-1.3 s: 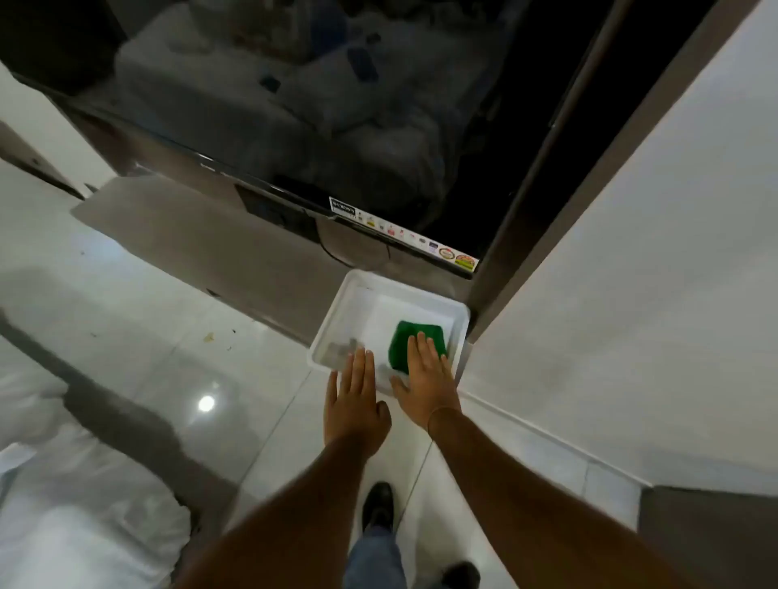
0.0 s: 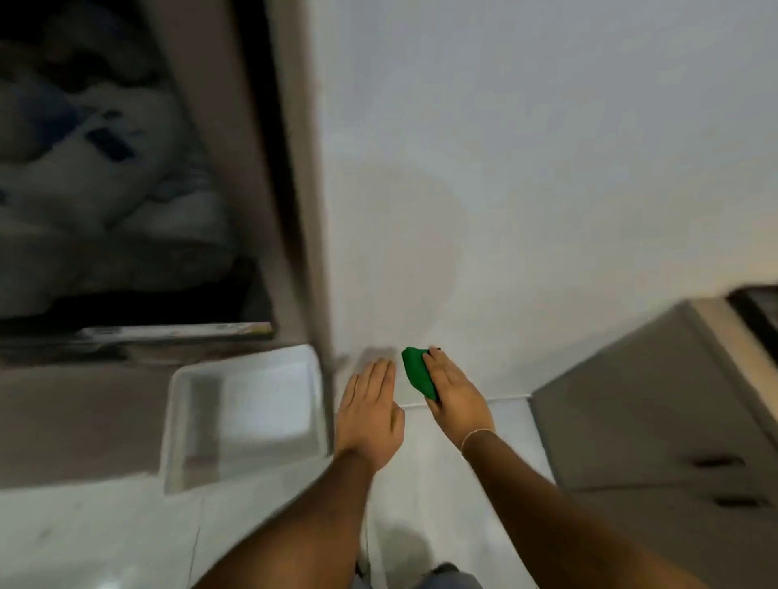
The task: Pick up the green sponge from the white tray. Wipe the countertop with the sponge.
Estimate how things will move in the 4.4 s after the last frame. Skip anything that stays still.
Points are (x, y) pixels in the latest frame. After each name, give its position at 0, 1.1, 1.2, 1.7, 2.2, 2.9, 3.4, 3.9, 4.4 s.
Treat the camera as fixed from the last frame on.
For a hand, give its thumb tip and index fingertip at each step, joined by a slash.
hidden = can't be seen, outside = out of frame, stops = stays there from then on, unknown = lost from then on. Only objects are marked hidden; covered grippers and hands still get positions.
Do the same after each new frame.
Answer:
green sponge: (419, 372) outside outside outside outside outside outside outside outside
left hand: (394, 403)/(388, 361) outside outside outside outside outside outside outside outside
right hand: (429, 390)/(430, 350) outside outside outside outside outside outside outside outside

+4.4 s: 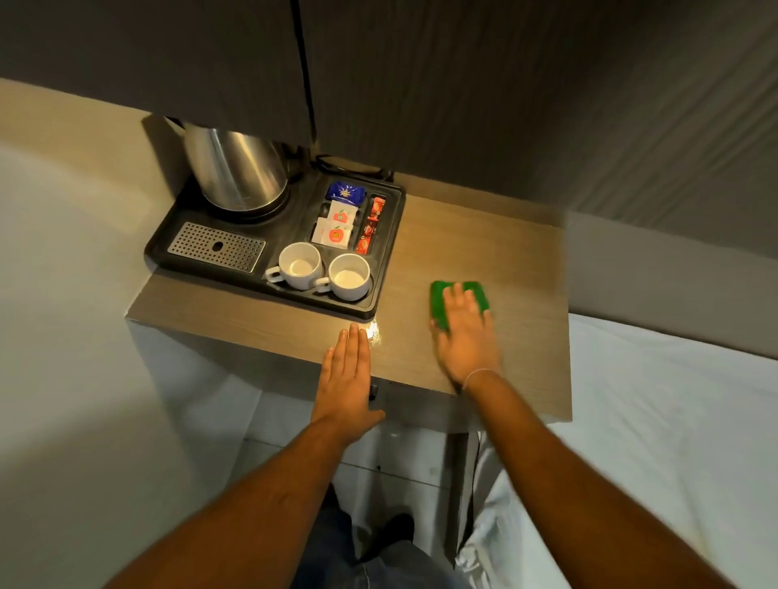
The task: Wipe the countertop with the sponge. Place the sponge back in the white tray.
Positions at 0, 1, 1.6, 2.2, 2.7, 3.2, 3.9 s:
green sponge: (458, 304) (545, 257) (494, 296) (548, 334) (441, 357) (197, 470) outside
left hand: (389, 410)/(355, 329) (396, 412)/(372, 328) (398, 419)/(373, 327) (393, 419)/(373, 329) (356, 405)/(357, 334) (185, 582)/(111, 535) outside
right hand: (439, 323)/(453, 286) (520, 258)/(544, 241) (479, 314)/(486, 281) (523, 349)/(542, 322) (421, 377)/(428, 339) (203, 488)/(196, 457) outside

